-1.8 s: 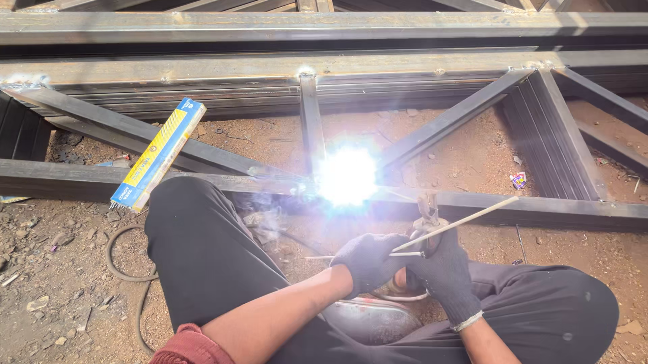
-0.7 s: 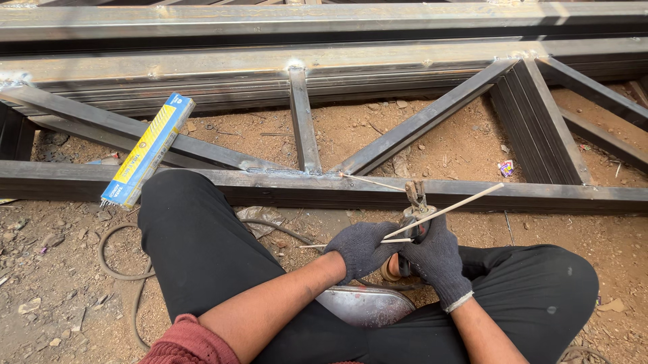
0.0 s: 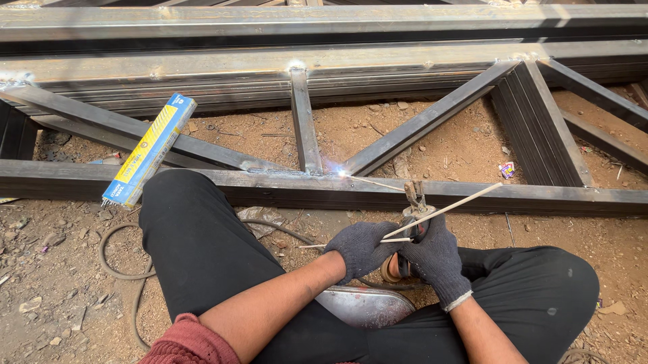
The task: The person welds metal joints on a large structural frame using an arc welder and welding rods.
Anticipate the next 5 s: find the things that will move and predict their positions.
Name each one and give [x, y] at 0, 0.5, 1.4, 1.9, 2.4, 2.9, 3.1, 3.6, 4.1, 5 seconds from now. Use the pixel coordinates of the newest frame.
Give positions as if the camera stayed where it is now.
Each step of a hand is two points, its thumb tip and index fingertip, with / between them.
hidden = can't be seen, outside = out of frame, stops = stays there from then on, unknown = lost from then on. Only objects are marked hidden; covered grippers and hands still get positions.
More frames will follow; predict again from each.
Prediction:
electrode holder with clamped welding rod: [417, 218] [410, 202] [410, 210] [410, 211] [410, 211] [418, 209] [429, 205] [446, 202] [442, 196] [436, 193]
bunch of spare welding rods: [435, 214] [408, 183] [384, 197] [392, 202] [391, 200] [373, 183] [332, 164] [274, 69] [279, 111] [281, 108]
left hand: [403, 243]/[398, 236] [394, 226]/[391, 214] [386, 256]/[385, 213] [388, 259]/[387, 219] [388, 258]/[386, 218] [369, 220]/[374, 196] [339, 186]/[346, 176] [296, 103]/[307, 103] [293, 119]/[296, 127] [297, 112]/[300, 121]
right hand: [398, 239]/[426, 214] [386, 221]/[420, 201] [383, 227]/[434, 190] [386, 229]/[432, 189] [385, 230]/[432, 189] [388, 225]/[440, 186] [400, 218]/[448, 186] [418, 211]/[447, 185] [418, 207]/[441, 187] [408, 207]/[445, 179]

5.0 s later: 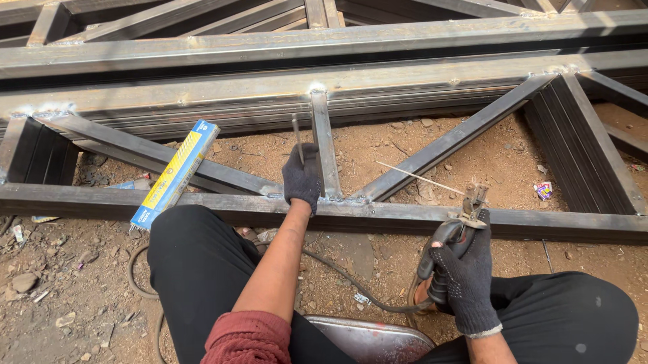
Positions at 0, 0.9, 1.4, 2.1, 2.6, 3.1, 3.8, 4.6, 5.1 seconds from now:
electrode holder with clamped welding rod: [464, 232] [434, 255] stops
bunch of spare welding rods: [299, 141] [419, 289] stops
left hand: [314, 145]/[318, 153] [414, 308]/[412, 287] [413, 307]/[410, 290] [413, 302]/[408, 285] stops
right hand: [433, 247]/[473, 216] [403, 275]/[454, 228] stops

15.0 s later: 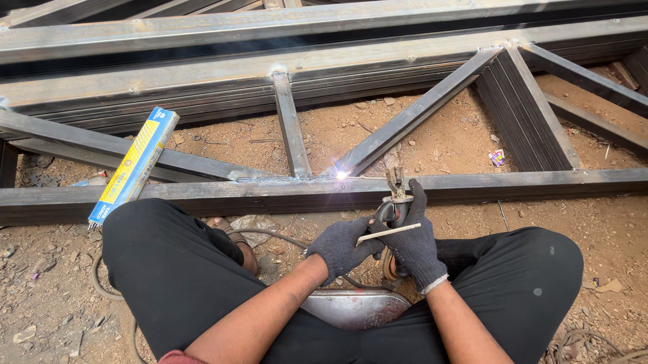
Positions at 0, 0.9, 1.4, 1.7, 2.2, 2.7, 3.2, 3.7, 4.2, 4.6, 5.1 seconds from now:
electrode holder with clamped welding rod: [397, 208] [415, 203] [389, 199] [378, 202] [390, 196] [450, 123] [430, 131] [446, 135] [453, 170] [434, 179] [425, 188]
bunch of spare welding rods: [388, 233] [391, 226] [353, 204] [339, 218] [376, 213] [357, 136] [303, 85] [312, 94] [302, 117] [315, 118] [320, 128]
left hand: [383, 245]/[379, 227] [387, 243]/[383, 218] [372, 239]/[368, 233] [360, 240]/[356, 228] [379, 236]/[371, 227] [340, 148]/[339, 151] [313, 99]/[315, 110] [318, 101]/[320, 110] [312, 123]/[311, 132] [324, 123]/[326, 128] [324, 131]/[324, 138]
right hand: [371, 224]/[415, 182] [386, 210]/[444, 185] [368, 215]/[415, 179] [359, 219]/[401, 187] [386, 204]/[378, 201] [443, 122]/[451, 113] [428, 121]/[435, 117] [435, 145]/[440, 140] [448, 164]/[455, 161] [430, 166]/[439, 163] [418, 201]/[439, 173]

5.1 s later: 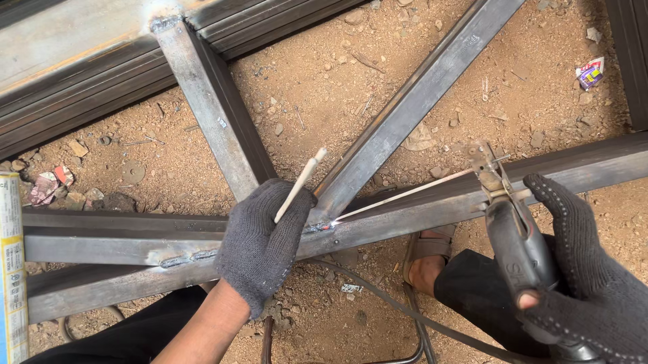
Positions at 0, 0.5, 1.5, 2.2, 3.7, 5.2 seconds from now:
electrode holder with clamped welding rod: [518, 243] [531, 228] [521, 241] hidden [438, 154] [299, 206]
bunch of spare welding rods: [300, 185] [303, 184] [304, 191] [239, 168] [271, 121] [97, 109]
left hand: [309, 198]/[312, 201] [312, 201]/[314, 199] [313, 203]/[316, 206] [266, 196]/[276, 197] [251, 180]/[259, 170] [107, 177]/[175, 173]
right hand: [509, 286]/[548, 198] [524, 266]/[572, 190] [512, 270]/[549, 200] [493, 233]/[545, 127] [428, 187]/[447, 155] [294, 280]/[293, 174]

